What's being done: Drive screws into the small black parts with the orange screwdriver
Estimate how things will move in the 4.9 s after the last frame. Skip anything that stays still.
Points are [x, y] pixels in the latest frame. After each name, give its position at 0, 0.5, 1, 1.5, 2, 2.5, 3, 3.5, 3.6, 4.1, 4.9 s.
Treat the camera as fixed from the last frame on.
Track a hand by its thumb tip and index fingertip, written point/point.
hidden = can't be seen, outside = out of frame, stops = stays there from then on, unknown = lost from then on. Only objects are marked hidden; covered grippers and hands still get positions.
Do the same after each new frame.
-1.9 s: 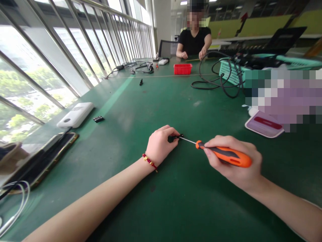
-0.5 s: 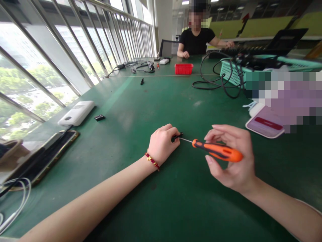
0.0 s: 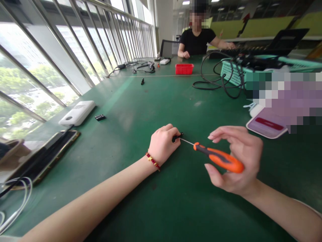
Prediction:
right hand: [203, 162]/[217, 131] [202, 159]/[214, 130] [202, 157]/[215, 129] [202, 160]/[216, 128] [202, 162]/[224, 123] [204, 157]/[218, 126] [204, 158]/[219, 127] [203, 161]/[221, 124] [202, 160]/[210, 133] [202, 159]/[206, 139] [204, 160]/[219, 128]

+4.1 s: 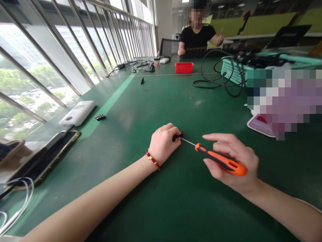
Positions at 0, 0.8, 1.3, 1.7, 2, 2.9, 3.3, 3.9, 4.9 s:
orange and black screwdriver: [214, 155] [213, 156] [213, 157] [210, 145] [214, 155] [211, 157] stops
right hand: [203, 159]/[207, 138] [205, 160]/[220, 126] [204, 160]/[219, 126] [205, 156]/[216, 131] [204, 157]/[204, 144] [202, 162]/[210, 134] [203, 159]/[215, 128] [203, 158]/[207, 134] [199, 159]/[199, 142]

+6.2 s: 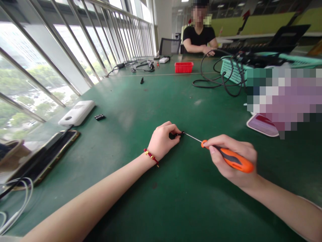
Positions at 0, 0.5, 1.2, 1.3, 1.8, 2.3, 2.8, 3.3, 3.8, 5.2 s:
orange and black screwdriver: [220, 151] [219, 148] [221, 147] [219, 141] [220, 143] [219, 147] [220, 146] [223, 146] [222, 146] [208, 126]
small black plastic part: [176, 135] [176, 135] [176, 135] [176, 135] [176, 135] [176, 135] [175, 135] [177, 137] [179, 136] [182, 138]
left hand: [177, 137]/[181, 137] [178, 137]/[181, 136] [178, 137]/[181, 137] [177, 137]/[181, 137] [177, 137]/[181, 137] [177, 137]/[181, 137] [177, 137]/[181, 137] [179, 139]/[182, 139] [181, 140]/[182, 140] [184, 142]/[184, 138]
right hand: [210, 147]/[207, 150] [209, 144]/[207, 147] [211, 141]/[212, 136] [211, 141]/[216, 130] [210, 141]/[218, 129] [209, 144]/[212, 134] [211, 142]/[212, 134] [212, 137]/[212, 135] [216, 138]/[219, 128] [201, 117]/[207, 117]

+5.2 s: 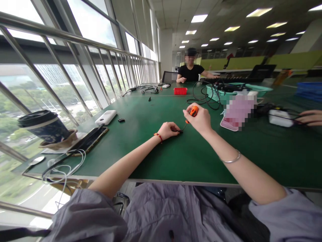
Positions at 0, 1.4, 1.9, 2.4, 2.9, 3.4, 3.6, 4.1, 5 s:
orange and black screwdriver: [190, 117] [194, 122] [200, 119] [188, 127] [185, 129] [186, 127] [186, 128] [189, 125] [191, 124]
small black plastic part: [178, 131] [178, 131] [179, 131] [176, 130] [178, 131] [178, 129] [178, 130] [178, 133] [136, 132]
left hand: [179, 133]/[180, 131] [179, 134]/[180, 132] [180, 134]/[180, 132] [178, 133]/[178, 132] [178, 133]/[177, 132] [178, 131]/[178, 129] [178, 131]/[178, 129] [177, 134]/[177, 133] [137, 135]/[134, 135]
right hand: [185, 112]/[189, 113] [187, 116]/[190, 115] [192, 112]/[191, 118] [182, 133]/[183, 130] [181, 134]/[180, 131] [181, 132]/[181, 129] [182, 131]/[181, 130] [183, 130]/[183, 127] [186, 127]/[185, 127]

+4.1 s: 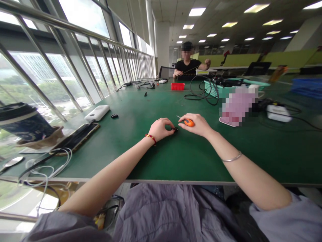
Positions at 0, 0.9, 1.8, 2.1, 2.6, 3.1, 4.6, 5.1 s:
orange and black screwdriver: [186, 121] [189, 120] [188, 120] [188, 121] [186, 122] [187, 124] [193, 112] [192, 110]
small black plastic part: [175, 130] [129, 129] [129, 129] [131, 128] [181, 132] [181, 131] [174, 126] [174, 124]
left hand: [174, 131]/[174, 130] [130, 132]/[128, 132] [130, 129]/[127, 129] [131, 129]/[128, 128] [179, 133]/[178, 132] [181, 134]/[181, 133] [176, 129]/[176, 127] [175, 127]/[176, 126]
right hand: [180, 126]/[180, 123] [184, 123]/[182, 123] [183, 124]/[182, 124] [183, 124]/[182, 124] [183, 126]/[181, 125] [183, 132]/[182, 128] [187, 108]/[192, 112] [188, 107]/[191, 110]

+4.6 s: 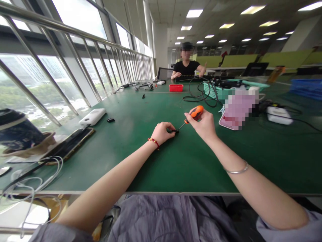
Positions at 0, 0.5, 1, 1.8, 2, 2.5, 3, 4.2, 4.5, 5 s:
small black plastic part: [173, 130] [172, 128] [170, 126] [166, 125] [166, 124] [166, 127] [166, 126] [168, 128] [171, 128] [174, 128]
left hand: [174, 133]/[175, 132] [173, 131]/[174, 130] [172, 128]/[173, 128] [166, 124]/[169, 124] [166, 123]/[169, 124] [167, 127]/[169, 127] [167, 127]/[170, 127] [170, 128]/[172, 128] [172, 129]/[174, 129] [174, 129]/[177, 129]
right hand: [185, 114]/[190, 117] [186, 112]/[190, 114] [191, 116]/[193, 120] [188, 118]/[187, 117] [187, 120]/[185, 117] [187, 121]/[188, 120] [186, 123]/[188, 119] [187, 121]/[190, 119] [191, 113]/[195, 112] [190, 112]/[195, 109]

